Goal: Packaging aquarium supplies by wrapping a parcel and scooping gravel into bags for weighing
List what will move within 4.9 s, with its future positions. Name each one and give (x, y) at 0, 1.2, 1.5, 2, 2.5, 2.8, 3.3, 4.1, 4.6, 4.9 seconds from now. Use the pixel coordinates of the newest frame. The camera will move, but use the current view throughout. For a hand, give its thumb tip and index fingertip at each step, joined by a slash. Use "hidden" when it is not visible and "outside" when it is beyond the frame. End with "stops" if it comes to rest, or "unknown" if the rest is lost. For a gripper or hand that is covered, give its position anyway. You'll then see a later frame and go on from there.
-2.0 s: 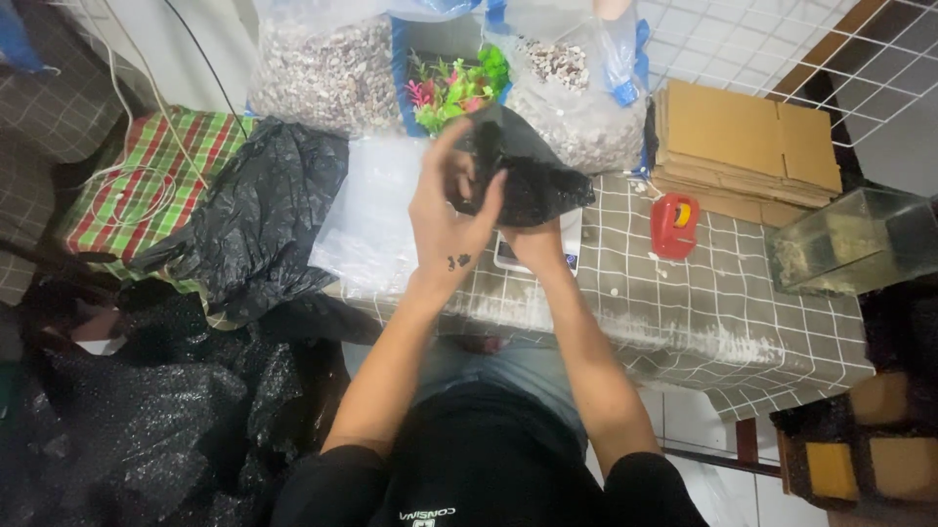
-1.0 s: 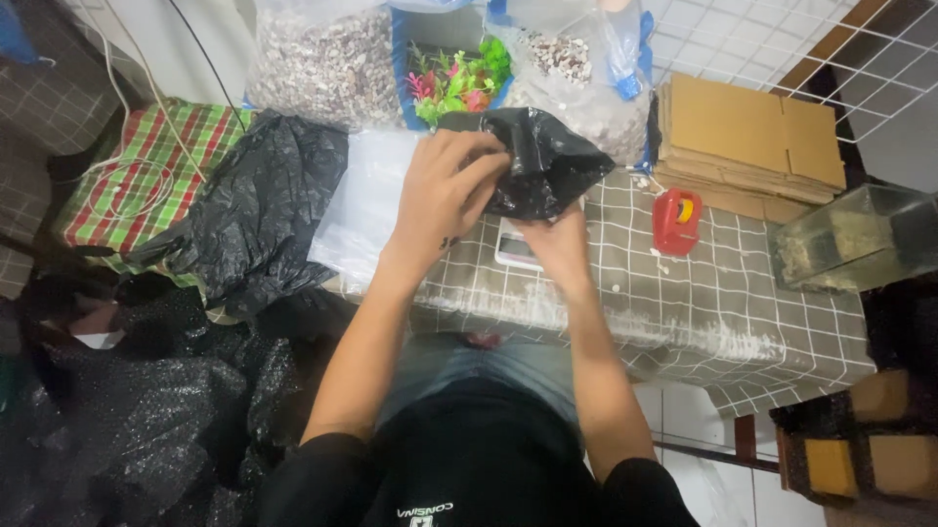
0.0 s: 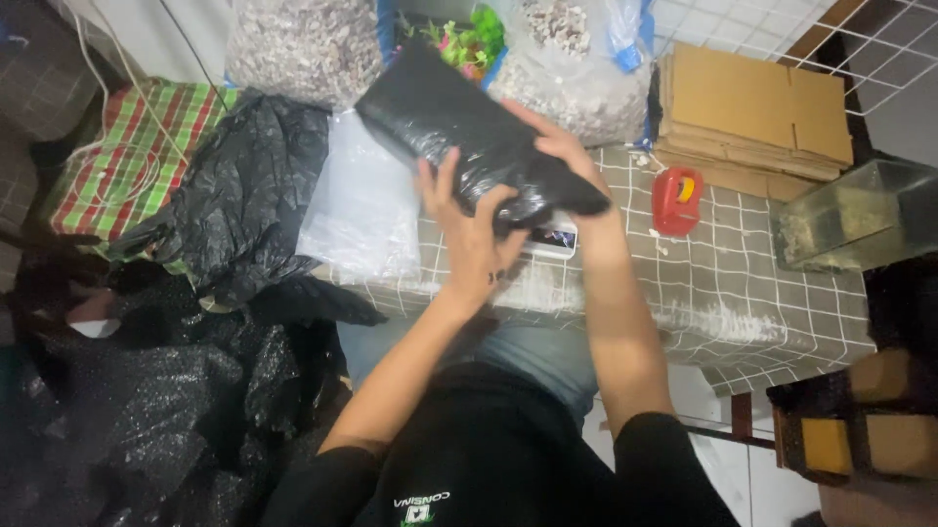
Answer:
black plastic-wrapped parcel: (472, 143) (463, 161) (463, 161) (463, 161) (463, 161) (463, 161) (449, 162) (375, 104) (332, 104) (370, 112)
left hand: (528, 217)/(509, 192) (675, 228)/(707, 182) (676, 229)/(707, 184) (675, 231)/(706, 199) (667, 233)/(711, 190) (669, 250)/(718, 216) (467, 165)/(481, 147) (381, 159)/(281, 101) (371, 153)/(254, 132) (388, 159)/(302, 121)
right hand: (528, 146)/(492, 105) (701, 195)/(691, 210) (707, 200)/(701, 212) (691, 220)/(691, 228) (692, 232)/(699, 234) (700, 214)/(720, 206) (509, 165)/(529, 101) (473, 98)/(499, 42) (446, 176)/(454, 102) (440, 153)/(460, 87)

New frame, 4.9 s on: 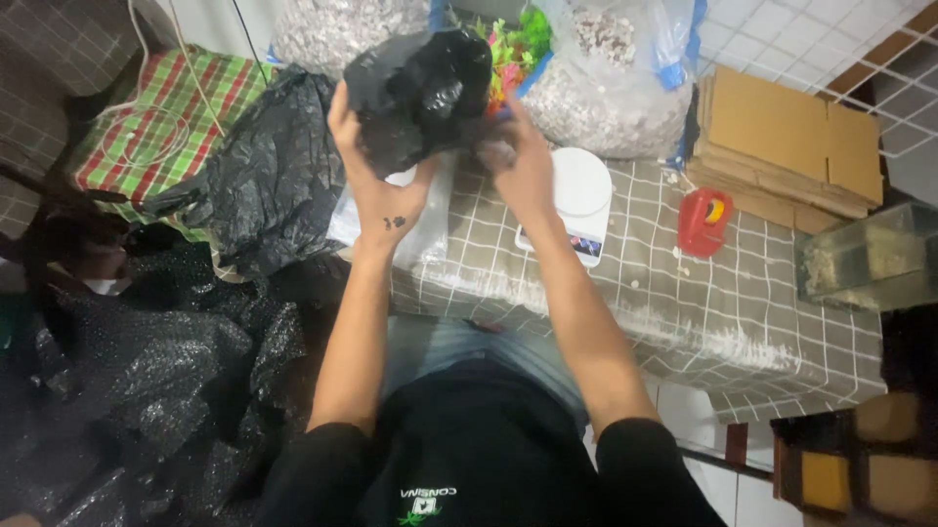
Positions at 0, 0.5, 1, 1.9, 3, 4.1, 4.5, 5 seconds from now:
black plastic-wrapped parcel: (418, 100) (432, 114) (452, 126) (444, 129) (433, 117) (435, 104) (429, 88) (428, 82)
left hand: (433, 148)/(359, 101) (436, 163)/(398, 114) (426, 141)/(440, 131) (455, 160)/(436, 127) (437, 153)/(429, 140) (435, 141)/(452, 125) (428, 122)/(443, 106) (441, 124)/(440, 100)
right hand: (478, 147)/(508, 85) (506, 139)/(512, 71) (489, 122)/(499, 68) (439, 139)/(482, 48) (444, 133)/(502, 75) (451, 120)/(512, 51) (460, 128)/(459, 128) (444, 111)/(445, 116)

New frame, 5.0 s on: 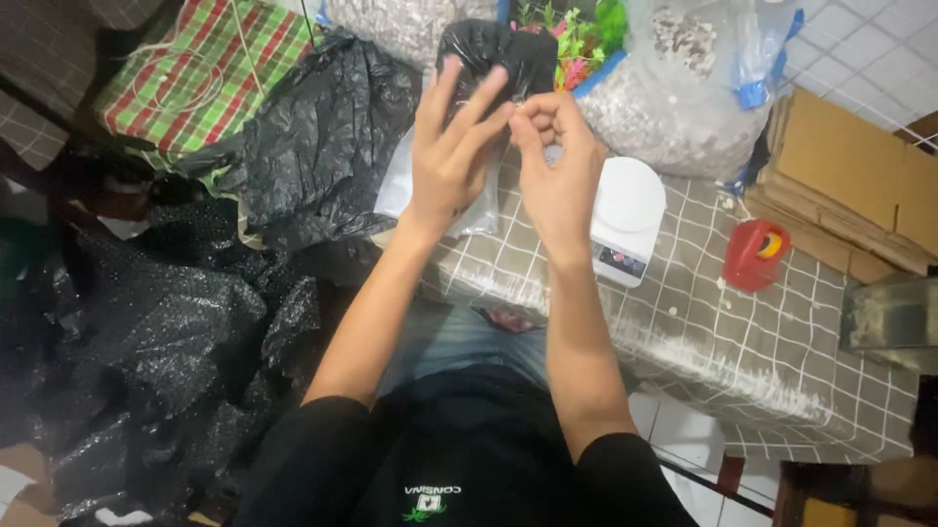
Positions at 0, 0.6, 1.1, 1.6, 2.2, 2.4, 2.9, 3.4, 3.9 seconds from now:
black plastic-wrapped parcel: (495, 73) (491, 80) (497, 84) (504, 93) (504, 156) (508, 112) (570, 145) (748, 158) (926, 291)
left hand: (508, 125)/(515, 101) (502, 126)/(505, 123) (505, 135)/(516, 106) (510, 144)/(527, 117) (473, 169)/(484, 130) (404, 127)/(368, 60) (468, 142)/(442, 121) (690, 99)/(676, 10) (792, 252)/(777, 200)
right hand: (519, 114)/(520, 120) (512, 116)/(513, 120) (516, 124)/(525, 133) (527, 133)/(563, 124) (575, 158)/(543, 128) (591, 177)/(585, 140) (731, 202)/(688, 147) (872, 257)/(849, 209) outside

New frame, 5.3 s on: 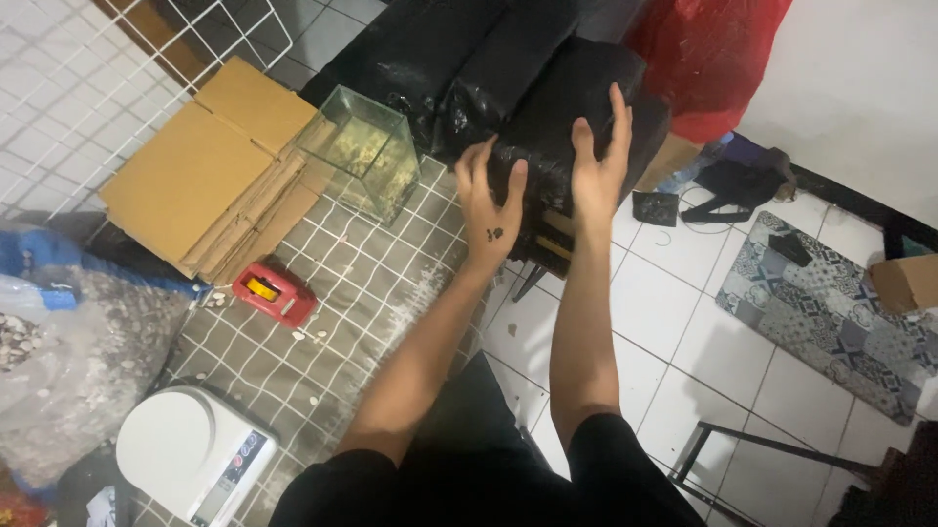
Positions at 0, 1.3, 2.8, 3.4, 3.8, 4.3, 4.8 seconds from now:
clear plastic bag: hidden hidden outside outside outside (17, 499) outside
left hand: (519, 166)/(497, 137) (227, 358)/(220, 338) outside outside outside outside outside
right hand: (582, 121)/(614, 85) (261, 341)/(247, 320) outside outside outside (27, 469)/(21, 455) (17, 427)/(27, 422)

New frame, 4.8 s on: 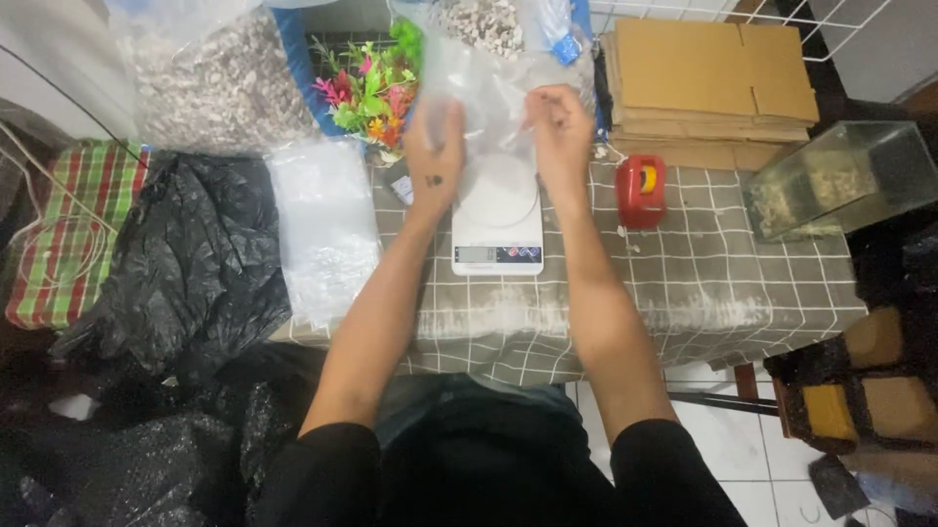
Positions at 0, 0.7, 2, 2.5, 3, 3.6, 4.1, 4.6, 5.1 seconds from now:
clear plastic bag: (484, 117) (495, 108) (511, 98) (528, 95) (510, 105) (468, 100) (442, 88) (462, 96) (479, 120)
left hand: (452, 104)/(457, 111) (457, 111)/(441, 76) (490, 142)/(475, 109) (496, 136)/(514, 120) (513, 139)/(506, 135) (490, 126)/(487, 117) (424, 109)/(422, 105) (470, 119)/(478, 126) (459, 113)/(463, 111)
right hand: (530, 94)/(531, 98) (545, 97)/(554, 72) (492, 133)/(502, 130) (511, 119)/(528, 106) (538, 109)/(535, 118) (490, 130)/(503, 128) (449, 161)/(452, 157) (491, 133)/(494, 123) (498, 132)/(505, 108)

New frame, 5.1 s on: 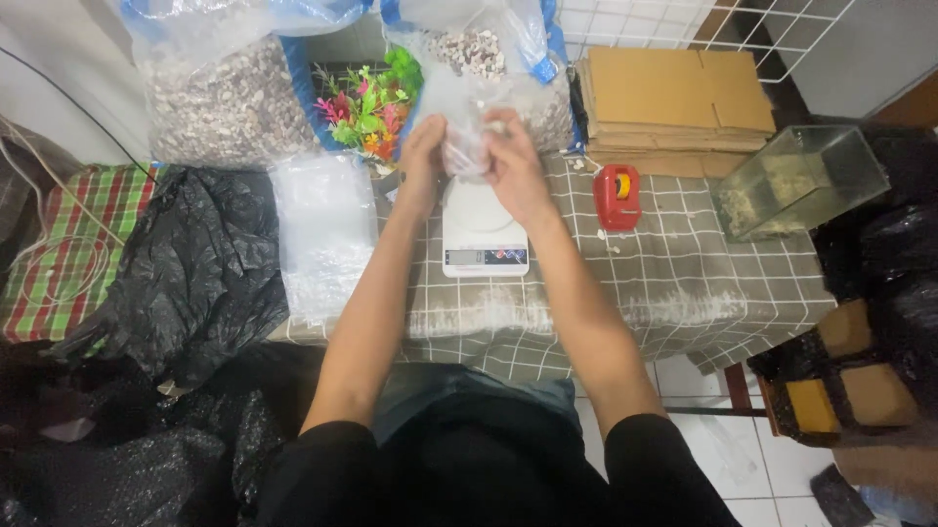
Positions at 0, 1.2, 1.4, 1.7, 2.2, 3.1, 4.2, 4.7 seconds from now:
clear plastic bag: (462, 124) (475, 130) (450, 116) (478, 146) (471, 135) (465, 100) outside outside
left hand: (444, 121)/(448, 121) (462, 143)/(460, 118) (438, 139)/(442, 117) (475, 144)/(480, 142) (449, 138)/(458, 117) (454, 97)/(431, 63) outside outside
right hand: (477, 129)/(483, 109) (485, 133)/(501, 117) (449, 156)/(460, 131) (494, 121)/(496, 121) (479, 127)/(486, 124) (475, 108)/(485, 90) outside outside

